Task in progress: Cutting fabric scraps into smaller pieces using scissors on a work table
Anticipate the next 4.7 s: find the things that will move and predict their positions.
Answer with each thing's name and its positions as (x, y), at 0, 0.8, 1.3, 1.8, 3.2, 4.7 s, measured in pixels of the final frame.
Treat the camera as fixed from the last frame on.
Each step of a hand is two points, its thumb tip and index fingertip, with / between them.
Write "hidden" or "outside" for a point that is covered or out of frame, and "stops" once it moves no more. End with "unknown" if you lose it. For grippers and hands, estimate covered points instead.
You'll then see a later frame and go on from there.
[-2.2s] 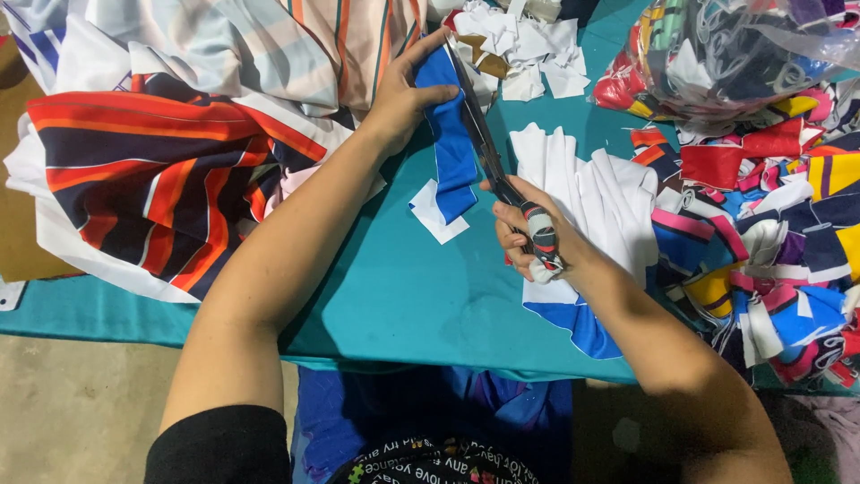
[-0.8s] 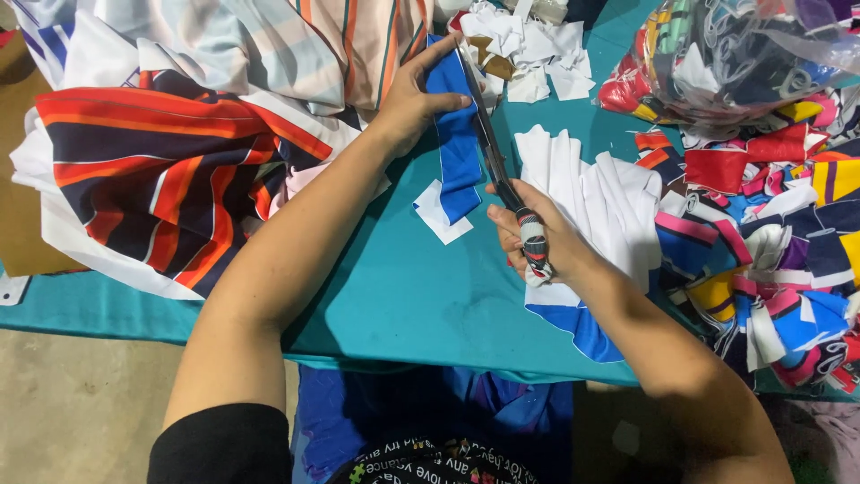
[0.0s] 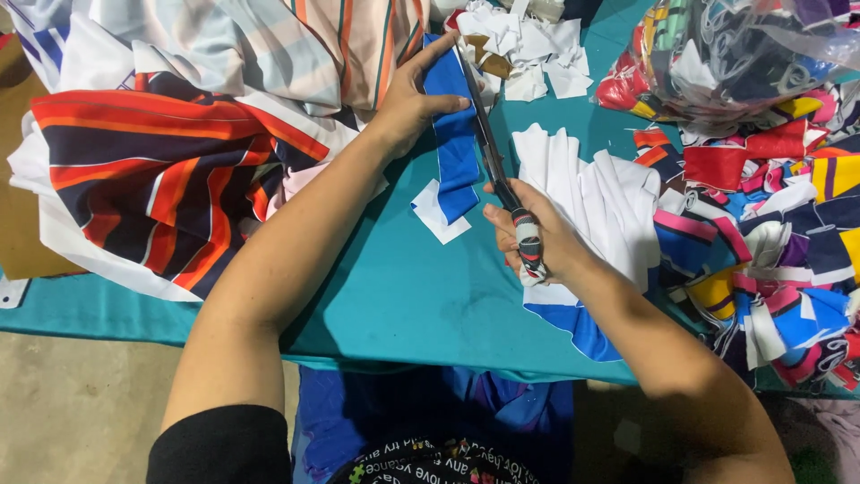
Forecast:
large scissors with cloth-wrapped handle: (496, 171) (491, 172) (476, 184) stops
left hand: (464, 103)/(453, 33) (446, 55)/(453, 25) (436, 105)/(429, 44) (432, 103)/(430, 52) (455, 129)/(440, 55) (460, 143)/(446, 60)
right hand: (486, 208)/(483, 194) (483, 211)/(480, 197) (473, 235)/(466, 212) stops

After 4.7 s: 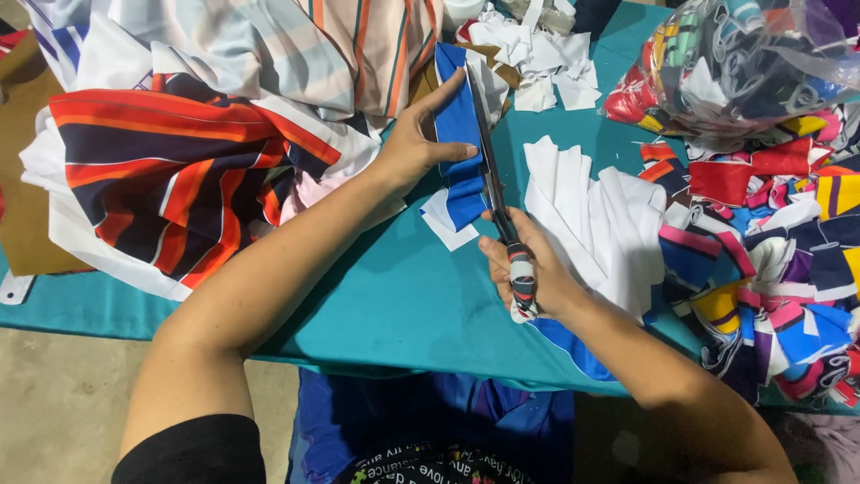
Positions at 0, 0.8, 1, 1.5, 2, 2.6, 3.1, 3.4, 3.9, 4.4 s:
large scissors with cloth-wrapped handle: (494, 196) (497, 192) (537, 196) (634, 152) (561, 112) (563, 116) (571, 117) (615, 114) (589, 116) (614, 121)
blue fabric strip with white edge: (460, 144) (450, 146) (447, 146) (458, 145) (476, 154) (488, 151) (488, 154) (499, 160) (515, 183) (514, 187)
left hand: (474, 154)/(462, 71) (429, 86)/(433, 59) (404, 78)/(416, 55) (437, 127)/(465, 132) (473, 166)/(513, 143) (476, 133)/(490, 175) (488, 160)/(459, 200) (503, 216)/(488, 202) (526, 191)/(518, 196) (526, 194)/(536, 172)
right hand: (482, 241)/(482, 221) (497, 245)/(485, 213) (569, 260)/(543, 214) (616, 230)/(646, 180) (512, 179)/(556, 133) (522, 184)/(560, 135) (529, 185)/(567, 134) (558, 172)/(607, 121) (534, 185)/(578, 128) (542, 179)/(599, 131)

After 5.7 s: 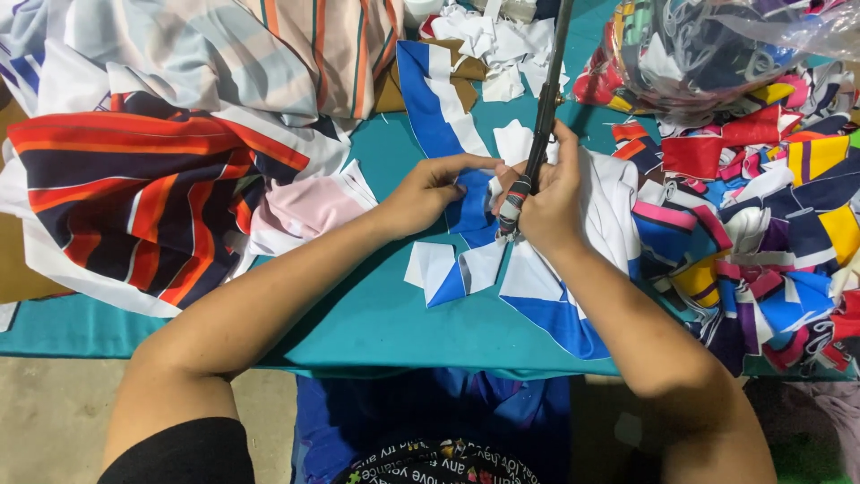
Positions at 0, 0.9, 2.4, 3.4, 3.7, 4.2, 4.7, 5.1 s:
large scissors with cloth-wrapped handle: (548, 102) (501, 150) (457, 179) (452, 183) stops
blue fabric strip with white edge: (470, 181) (424, 166) stops
left hand: (467, 181)/(505, 154) (384, 89)/(383, 55) (428, 129)/(407, 58) (430, 128)/(410, 61) (411, 103)/(400, 50) (415, 116)/(397, 49) (423, 127)/(404, 51) (422, 128)/(403, 51)
right hand: (500, 165)/(540, 120) (557, 172)/(505, 183) (447, 203)/(432, 284) (466, 251)/(444, 224) (462, 255)/(443, 229) (474, 255)/(444, 227) (470, 257)/(445, 227) (468, 274)/(442, 224)

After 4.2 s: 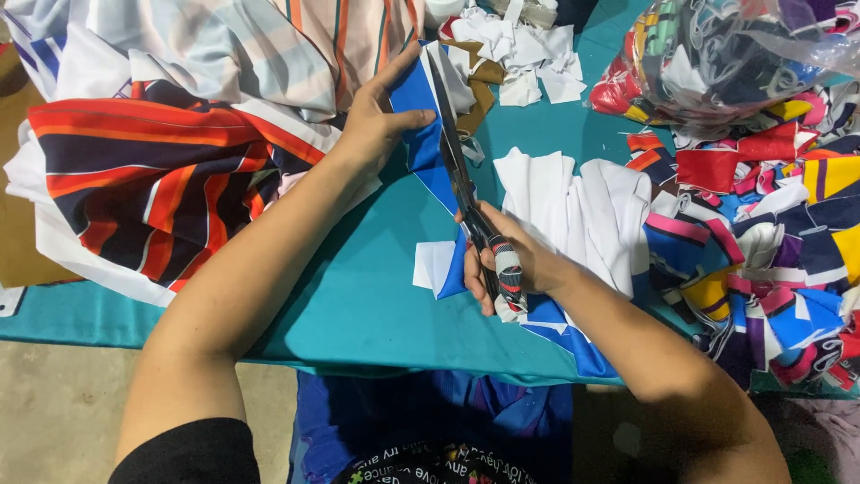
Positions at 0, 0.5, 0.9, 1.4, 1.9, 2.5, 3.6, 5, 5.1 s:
left hand: (430, 116)/(416, 49) (438, 128)/(423, 51) (438, 128)/(422, 50) (440, 134)/(427, 52) (441, 136)/(427, 52) (441, 137)/(427, 53) (438, 132)/(427, 50) (421, 105)/(416, 42) (427, 112)/(417, 42)
right hand: (487, 258)/(455, 228) (482, 260)/(456, 229) (480, 276)/(453, 225) (477, 273)/(452, 222) (476, 258)/(455, 214) (472, 267)/(452, 219) (477, 240)/(454, 227) (472, 257)/(448, 215) (468, 261)/(448, 217)

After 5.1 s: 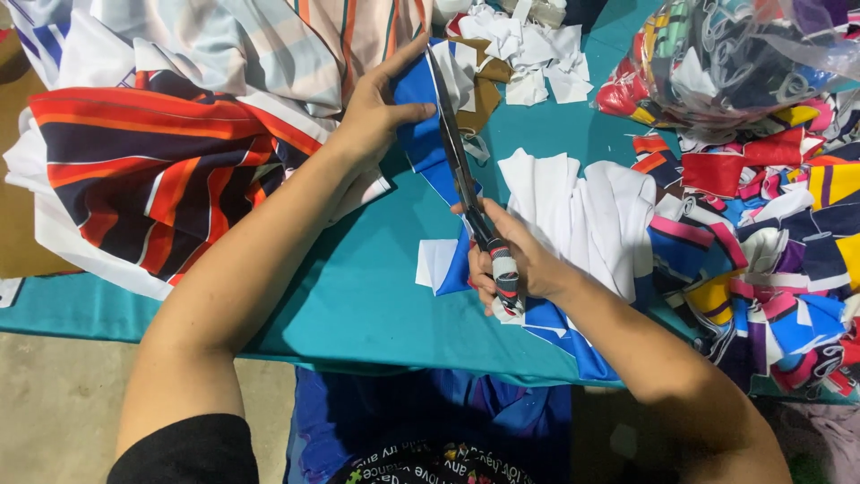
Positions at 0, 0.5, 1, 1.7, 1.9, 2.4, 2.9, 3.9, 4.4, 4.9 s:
left hand: (433, 109)/(425, 38) (446, 132)/(432, 46) (447, 132)/(432, 44) (426, 97)/(424, 38) (435, 113)/(427, 34) (447, 129)/(429, 42) (446, 128)/(429, 43) (425, 90)/(427, 43) (446, 120)/(434, 42) (416, 95)/(423, 47)
right hand: (472, 259)/(452, 215) (475, 262)/(460, 223) (477, 202)/(455, 221) (478, 225)/(454, 217) (477, 248)/(456, 219) (485, 258)/(458, 219) (479, 261)/(457, 220) (468, 249)/(453, 219) (485, 256)/(458, 219) (486, 256)/(456, 220)

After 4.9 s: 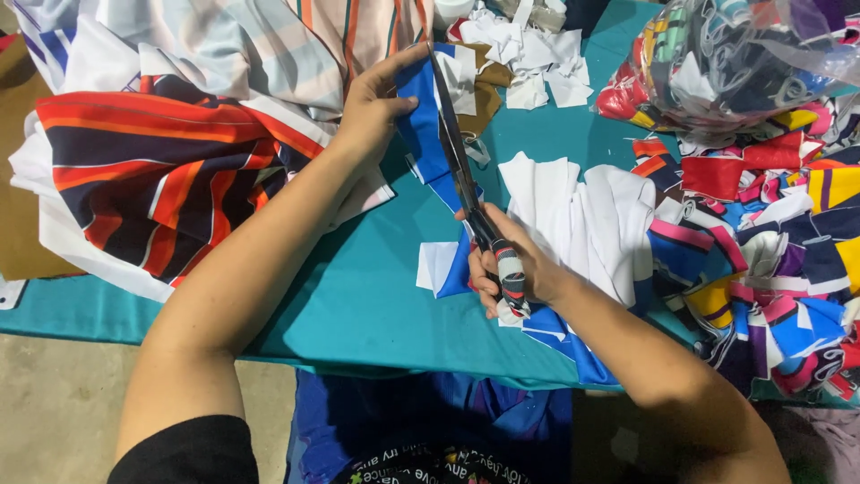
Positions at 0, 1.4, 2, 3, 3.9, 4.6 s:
left hand: (416, 98)/(423, 50) (420, 90)/(424, 56) (434, 114)/(431, 50) (440, 129)/(430, 46) stops
right hand: (486, 258)/(456, 222) (492, 254)/(456, 221) (487, 253)/(457, 224) (478, 262)/(457, 222) (471, 224)/(455, 216) (471, 249)/(456, 217)

